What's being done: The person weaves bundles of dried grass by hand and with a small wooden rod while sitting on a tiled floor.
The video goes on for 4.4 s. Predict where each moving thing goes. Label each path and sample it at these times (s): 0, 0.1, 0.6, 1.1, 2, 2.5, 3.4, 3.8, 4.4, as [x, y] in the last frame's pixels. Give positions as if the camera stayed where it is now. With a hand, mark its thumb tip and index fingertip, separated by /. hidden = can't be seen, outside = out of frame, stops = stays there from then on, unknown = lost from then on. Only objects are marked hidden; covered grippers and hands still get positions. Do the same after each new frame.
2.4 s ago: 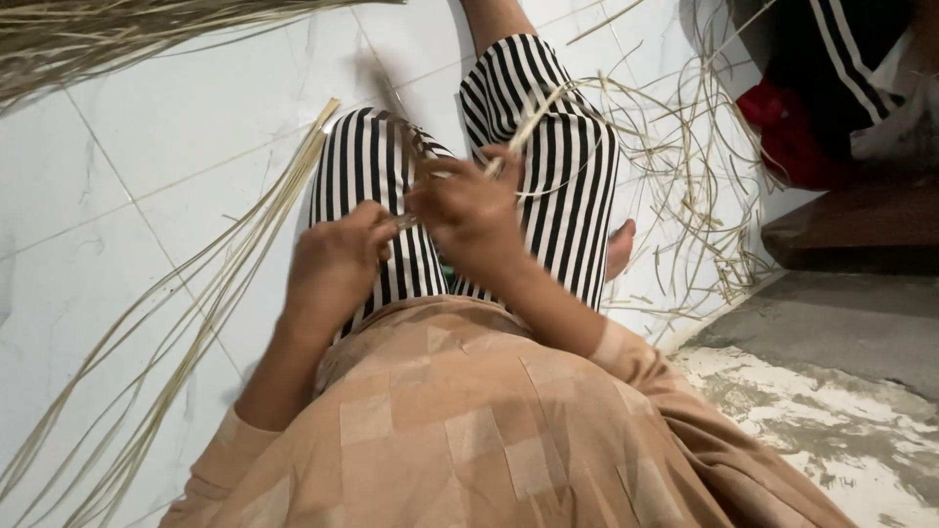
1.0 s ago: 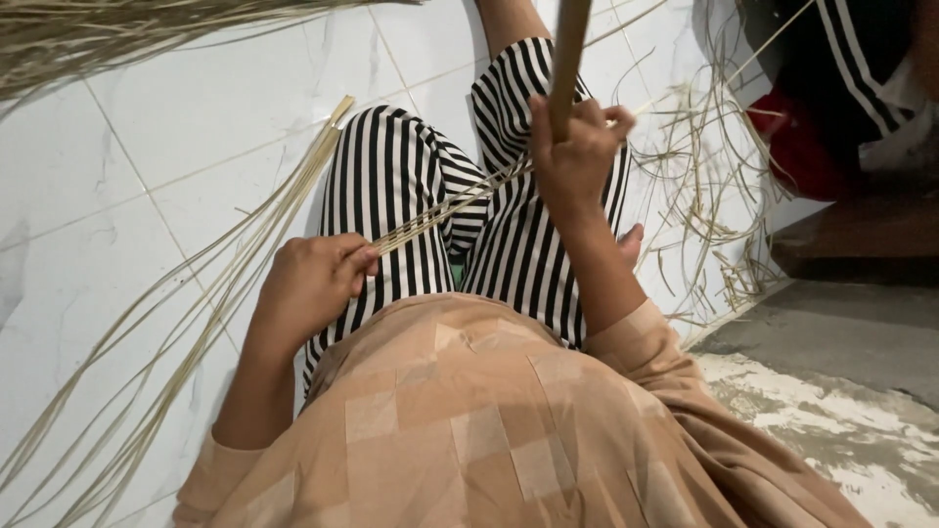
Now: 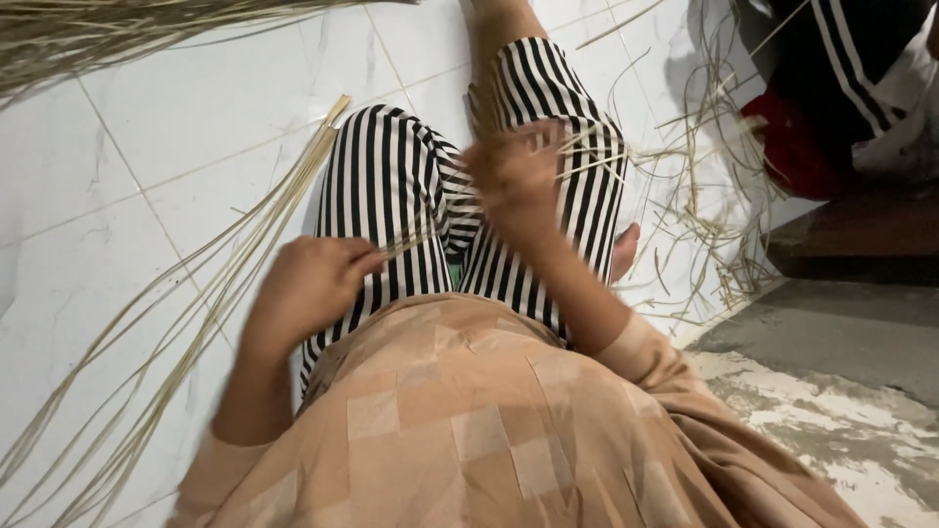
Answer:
flat bamboo stick: [483, 95] [354, 191] [552, 62] [452, 112] [630, 19] [333, 159] [312, 184] [586, 30] [307, 188]
small bunch of dried grass strips: [565, 150] [552, 163] [501, 182] [551, 169] [488, 169] [528, 137] [532, 135] [504, 166] [527, 123]
left hand: [376, 262]/[379, 276] [388, 258]/[382, 273] [342, 269]/[352, 289] [373, 253]/[367, 284] [316, 267]/[321, 287] [368, 251]/[365, 267] [362, 258]/[376, 270] [338, 279]/[336, 313] [365, 250]/[363, 273]
right hand: [470, 143]/[484, 169] [396, 205]/[418, 219] [526, 97]/[542, 139] [452, 170]/[451, 174] [588, 58]/[590, 81] [358, 200]/[388, 215] [364, 206]/[375, 210] [572, 26]/[577, 63] [358, 225]/[379, 233]

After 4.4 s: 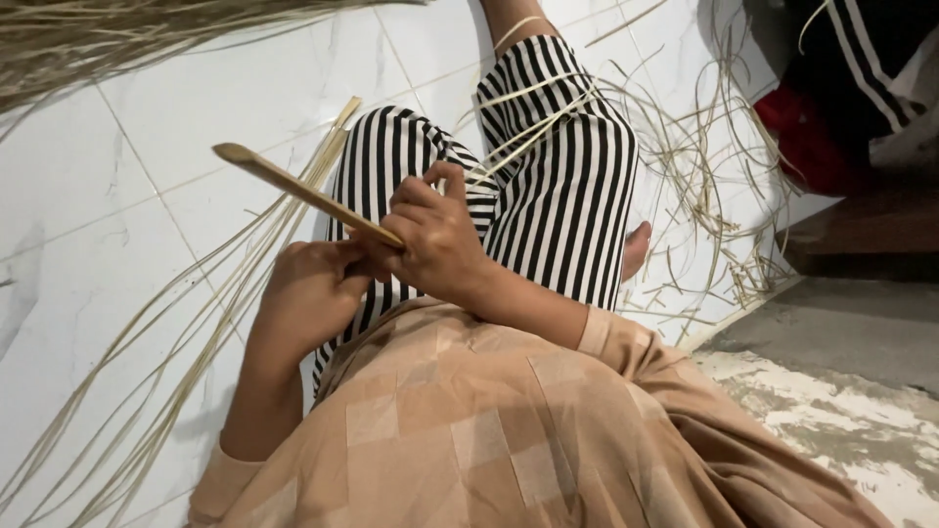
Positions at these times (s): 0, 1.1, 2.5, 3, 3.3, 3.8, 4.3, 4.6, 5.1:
flat bamboo stick: [314, 198] [310, 185] hidden [318, 207] [536, 77] [337, 212] [617, 51] [659, 38] [434, 120]
small bunch of dried grass strips: [536, 129] [522, 117] [514, 151] [527, 124] [500, 179] [530, 134] [506, 164] [459, 155] [529, 126]
left hand: [373, 259]/[370, 282] [380, 255]/[390, 263] [345, 292]/[350, 320] [386, 267]/[379, 291] [346, 289]/[346, 322] [393, 274]/[410, 275] [331, 285]/[338, 307] [294, 289]/[302, 311] [342, 282]/[345, 305]
right hand: [365, 235]/[386, 242] [361, 218]/[385, 215] [521, 74]/[532, 95] [368, 250]/[395, 247] [524, 101]/[536, 115] [385, 226]/[394, 232] [567, 94]/[580, 123] [603, 74]/[610, 113] [443, 164]/[453, 182]

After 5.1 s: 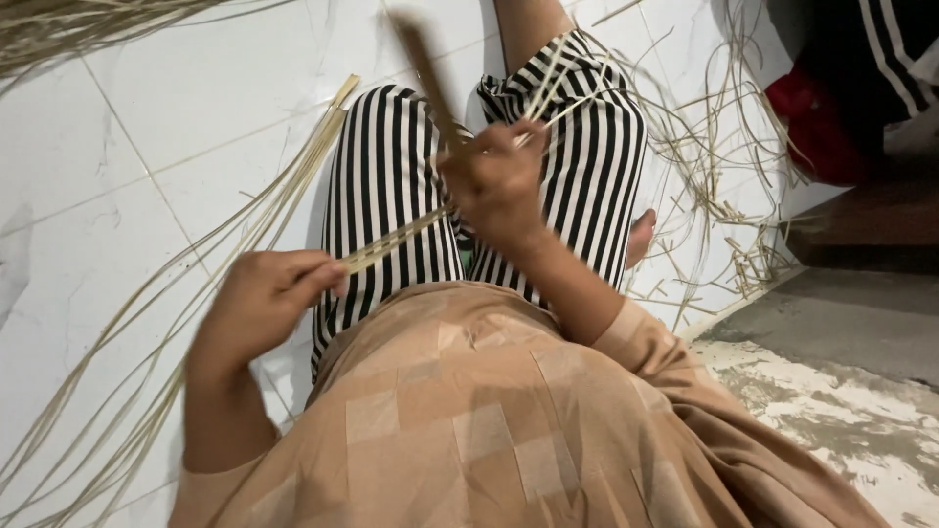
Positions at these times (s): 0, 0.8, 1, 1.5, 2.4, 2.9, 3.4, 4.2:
flat bamboo stick: [437, 103] [479, 95] [626, 55] [614, 69] [472, 96] [688, 40] [462, 135] [680, 28]
small bunch of dried grass strips: [537, 111] [539, 114] [484, 164] [471, 145] [513, 116] [494, 175] [540, 139] [509, 166]
left hand: [340, 272]/[342, 295] [346, 265]/[346, 296] [296, 276]/[301, 302] [340, 258]/[344, 287] [365, 269]/[371, 282] [268, 267]/[274, 298] [398, 256]/[387, 289] [283, 270]/[287, 303]
right hand: [445, 150]/[455, 169] [466, 145]/[480, 150] [591, 97]/[590, 112] [575, 131]/[555, 133] [450, 158]/[454, 187] [658, 72]/[649, 105] [461, 179]/[452, 193] [660, 38]/[667, 82]

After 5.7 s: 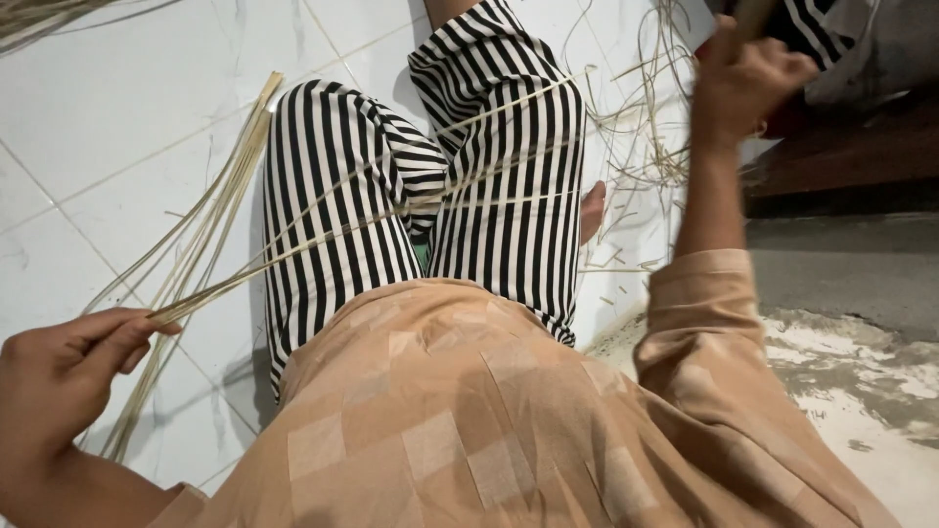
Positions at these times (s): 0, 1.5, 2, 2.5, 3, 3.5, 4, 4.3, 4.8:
flat bamboo stick: [751, 15] [467, 43] [413, 74] [530, 73] [487, 91] [336, 157] [335, 164] [329, 156] [377, 108]
small bunch of dried grass strips: [411, 198] [450, 171] [433, 150] [395, 139] [419, 98] [478, 110] [484, 106] [484, 102] [492, 100]
left hand: [144, 320]/[164, 324] [385, 254]/[389, 283] [347, 256]/[355, 292] [332, 240]/[350, 264] [331, 224]/[352, 266] [361, 250]/[358, 274] [369, 268]/[356, 286] [376, 262]/[367, 293] [378, 267]/[371, 295]
right hand: [728, 17]/[714, 57] [449, 72]/[466, 54] [412, 90]/[415, 97] [483, 92]/[437, 57] [428, 126]/[409, 147] [343, 192]/[372, 216] [340, 202]/[345, 203] [360, 202]/[377, 213] [383, 173]/[400, 197]

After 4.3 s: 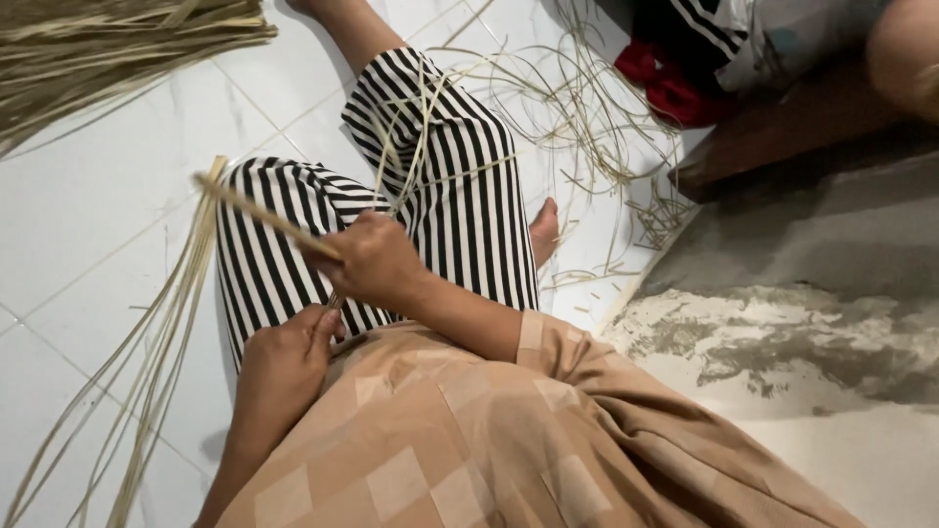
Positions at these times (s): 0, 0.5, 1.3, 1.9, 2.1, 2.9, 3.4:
flat bamboo stick: [274, 221] [312, 171] [255, 275] [256, 266] [302, 187] [252, 274] [275, 227]
small bunch of dried grass strips: [411, 147] [417, 144] [414, 173] [421, 149] [412, 152] [432, 163] [424, 155]
left hand: [335, 311]/[333, 342] [338, 315]/[338, 344] [332, 325]/[328, 353] [331, 320]/[326, 341] [329, 317]/[334, 347] [324, 333]/[324, 350] [319, 330]/[328, 335]
right hand: [311, 258]/[331, 265] [328, 228]/[350, 246] [293, 291]/[317, 298] [287, 290]/[294, 288] [324, 228]/[328, 243] [280, 302]/[297, 296] [290, 277]/[313, 281]

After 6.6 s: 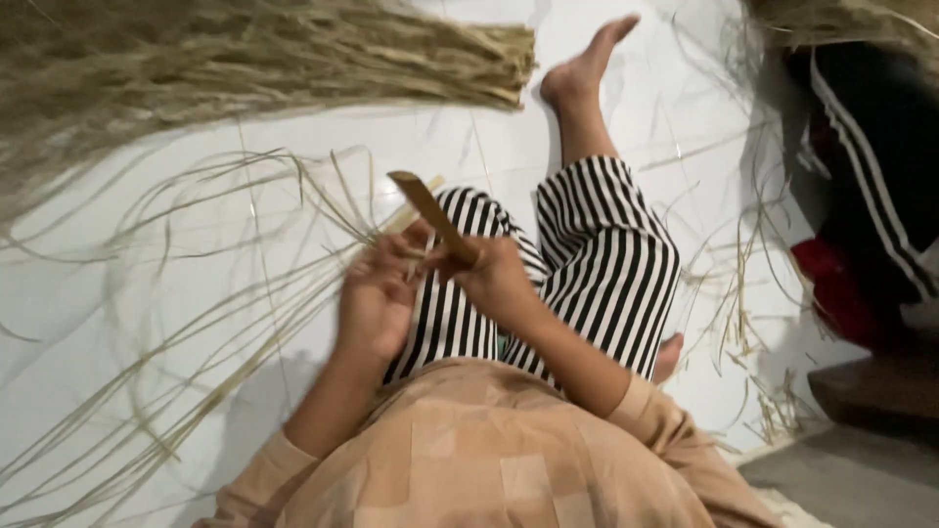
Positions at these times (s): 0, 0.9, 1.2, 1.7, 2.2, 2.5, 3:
flat bamboo stick: [434, 219] [555, 120] [577, 161] [584, 287] [593, 274] [610, 270] [658, 261]
small bunch of long dried grass strips: [235, 337] [235, 337] [235, 337] [196, 300] [203, 326] stops
left hand: [373, 240]/[391, 246] [82, 167]/[65, 143] [372, 319]/[349, 279] [321, 231]/[331, 222] [401, 264]/[400, 247] [383, 312]/[397, 293] [505, 237]/[468, 271]
right hand: [453, 285]/[437, 269] [535, 138]/[535, 136] [566, 175]/[567, 166] [569, 297]/[561, 261] [579, 287]/[560, 258] [741, 255]/[715, 331] [648, 287]/[612, 232]

